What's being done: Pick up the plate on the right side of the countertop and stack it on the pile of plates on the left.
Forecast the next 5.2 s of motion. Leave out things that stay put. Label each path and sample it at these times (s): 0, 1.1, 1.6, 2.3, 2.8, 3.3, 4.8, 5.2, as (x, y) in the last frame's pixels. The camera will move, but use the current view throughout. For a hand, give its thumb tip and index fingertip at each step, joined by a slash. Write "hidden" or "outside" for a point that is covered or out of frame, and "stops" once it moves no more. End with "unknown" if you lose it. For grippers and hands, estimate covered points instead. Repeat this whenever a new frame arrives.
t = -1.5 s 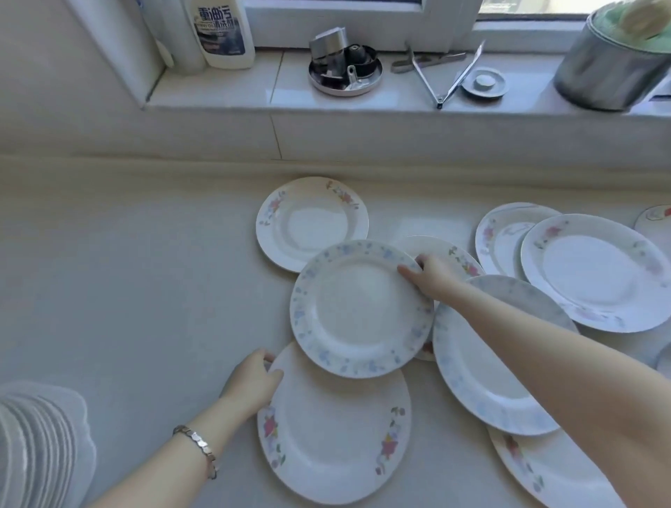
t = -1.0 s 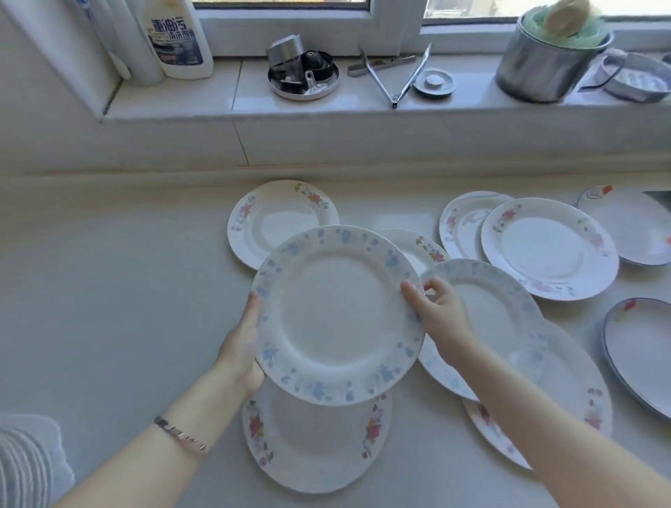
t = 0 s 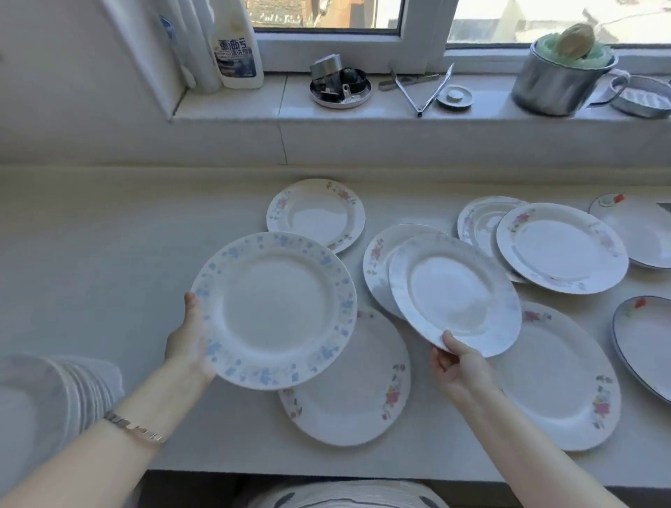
white plate with blue floral rim: (274, 311) outside outside outside hidden hidden hidden hidden
white plate with blue floral rim: (455, 295) (63, 301) (54, 297) outside outside outside outside outside
white plate with pink flowers: (345, 377) (345, 377) (345, 377) (345, 377) (345, 377) (345, 377) (347, 379) (239, 345)
left hand: (194, 284)/(219, 302) outside outside outside outside outside outside/(10, 356) (180, 310)/(197, 320)
right hand: (437, 334)/(448, 328) (109, 336)/(100, 332) (104, 329)/(93, 324) (34, 424)/(50, 416) (30, 418)/(64, 423) (18, 385)/(17, 358) (286, 366)/(279, 356) (233, 281)/(230, 276)

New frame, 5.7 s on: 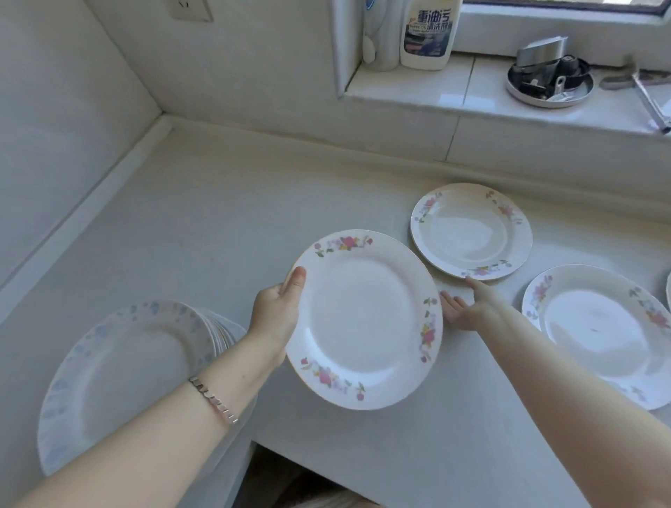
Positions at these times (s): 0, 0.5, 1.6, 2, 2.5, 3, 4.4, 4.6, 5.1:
white plate with pink flowers: (362, 319) (328, 321) (98, 402) (141, 391) (137, 399) hidden hidden hidden hidden
white plate with pink flowers: (471, 231) (466, 230) (269, 257) (262, 267) (200, 352) (166, 379) (140, 365) stops
left hand: (303, 265)/(310, 291) (264, 275)/(280, 293) (6, 402)/(23, 425) (58, 418)/(56, 408) (55, 425)/(48, 392) (33, 414)/(42, 391) (316, 291)/(328, 295) (435, 315)/(451, 321) (553, 364)/(532, 353)
right hand: (456, 272)/(445, 290) (456, 257)/(462, 255) (276, 304)/(271, 294) (274, 312)/(268, 303) (223, 375)/(215, 374) (187, 386)/(207, 400) (434, 365)/(429, 364) (602, 399)/(593, 405) outside

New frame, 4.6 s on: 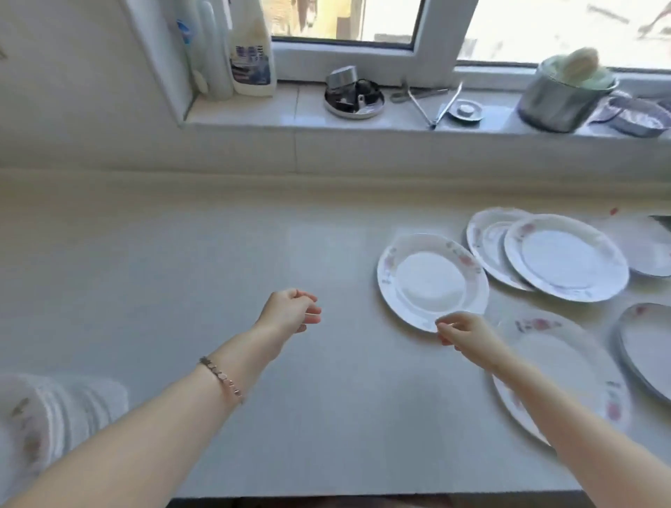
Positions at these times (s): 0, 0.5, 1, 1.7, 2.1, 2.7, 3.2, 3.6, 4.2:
white plate with pink flowers: (432, 283) (433, 283) (438, 269) (273, 276) outside outside outside outside outside
white plate with pink flowers: (566, 257) (566, 257) (559, 262) (411, 235) (197, 281) (118, 292) (112, 301) (29, 349) outside
left hand: (304, 301)/(315, 300) (413, 315)/(400, 312) (404, 297)/(408, 290) (217, 333)/(221, 325) outside outside outside outside outside
right hand: (437, 326)/(432, 333) (587, 313)/(580, 314) (571, 289)/(566, 289) (443, 267)/(444, 258) (231, 316)/(229, 308) (160, 321)/(157, 315) (164, 321)/(161, 317) (117, 350)/(101, 347) (41, 424)/(33, 438)

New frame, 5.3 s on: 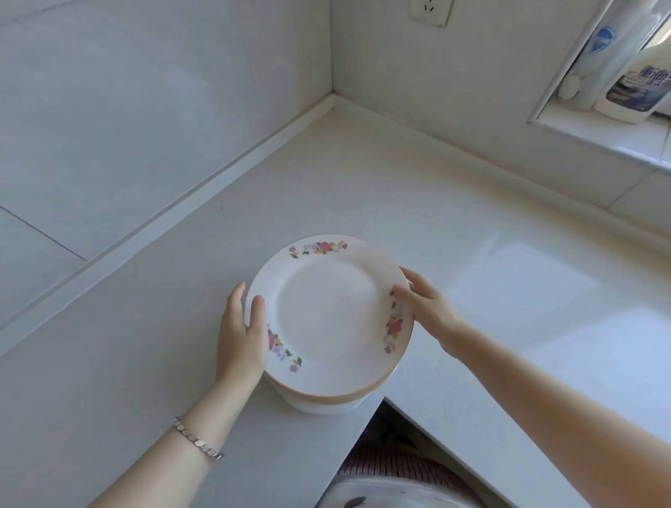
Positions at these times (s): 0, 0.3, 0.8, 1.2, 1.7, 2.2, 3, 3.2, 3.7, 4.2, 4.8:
large white plate with pink flowers: outside outside outside outside outside outside (599, 383) (451, 326) (311, 312) (326, 317) (321, 320)
white plate with pink flowers: outside outside outside outside outside outside outside (638, 284) (440, 260) (435, 257) (376, 290)
left hand: (258, 297)/(245, 278) (384, 279)/(398, 281) outside outside outside outside (574, 332)/(537, 345) (400, 284)/(374, 297) (238, 286)/(241, 304) (261, 299)/(242, 329) (253, 298)/(249, 276)
right hand: (391, 286)/(387, 268) (476, 325)/(469, 329) outside outside outside outside outside (667, 350)/outside (479, 310)/(480, 294) (472, 299)/(476, 292) (424, 322)/(423, 304)

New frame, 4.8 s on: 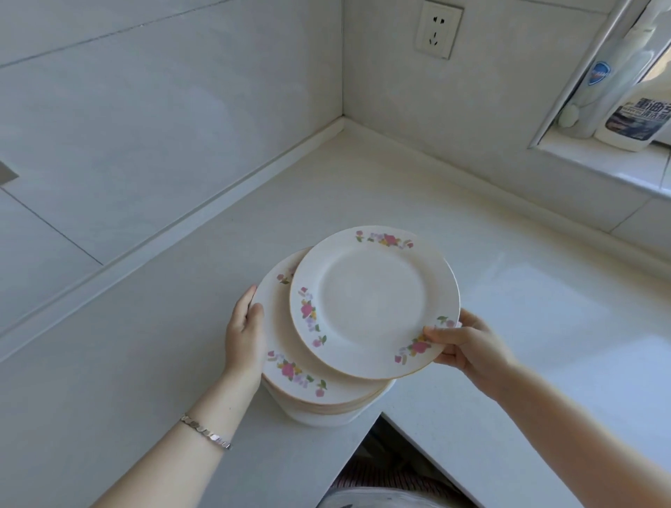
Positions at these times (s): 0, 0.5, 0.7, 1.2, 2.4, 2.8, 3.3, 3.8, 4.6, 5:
white plate with pink flowers: (374, 302) (338, 312) (333, 318) (329, 321) hidden hidden hidden hidden hidden (364, 379)
dark-rimmed plate with orange flowers: outside outside outside outside outside outside outside outside outside (485, 334)
dark-rimmed plate with orange flowers: outside outside outside outside outside outside outside outside outside (633, 318)
left hand: (255, 305)/(253, 284) (254, 300)/(257, 282) (254, 299)/(264, 284) (258, 297)/(256, 280) outside outside outside outside outside (424, 317)/(421, 324)
right hand: (420, 334)/(419, 317) (387, 316)/(413, 328) (384, 298)/(409, 271) (388, 292)/(393, 264) outside outside outside outside outside outside/(642, 365)

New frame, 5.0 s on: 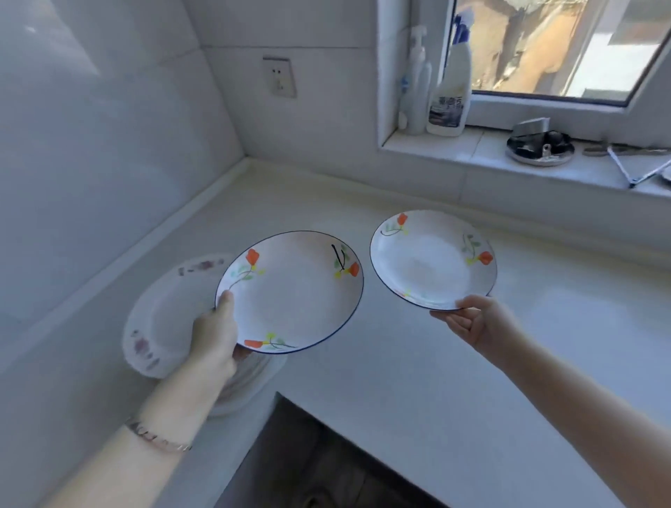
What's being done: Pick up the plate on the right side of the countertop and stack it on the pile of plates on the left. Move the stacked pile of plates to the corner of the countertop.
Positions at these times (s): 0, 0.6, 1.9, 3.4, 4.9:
white plate with pink flowers: (189, 314) (189, 314) (189, 314) (193, 365) (228, 192)
dark-rimmed plate with orange flowers: (289, 292) (190, 305) (192, 351) hidden hidden
dark-rimmed plate with orange flowers: (433, 260) (336, 242) (200, 297) (213, 308) (242, 172)
stack of white plates: (208, 340) (208, 340) (208, 340) (222, 355) (248, 209)
left hand: (230, 287)/(238, 295) (135, 306)/(146, 314) (119, 315)/(137, 298) (135, 356)/(187, 364) (195, 199)/(219, 206)
right hand: (453, 309)/(444, 293) (339, 283)/(343, 271) (240, 289)/(245, 277) (246, 316)/(259, 341) (274, 182)/(271, 201)

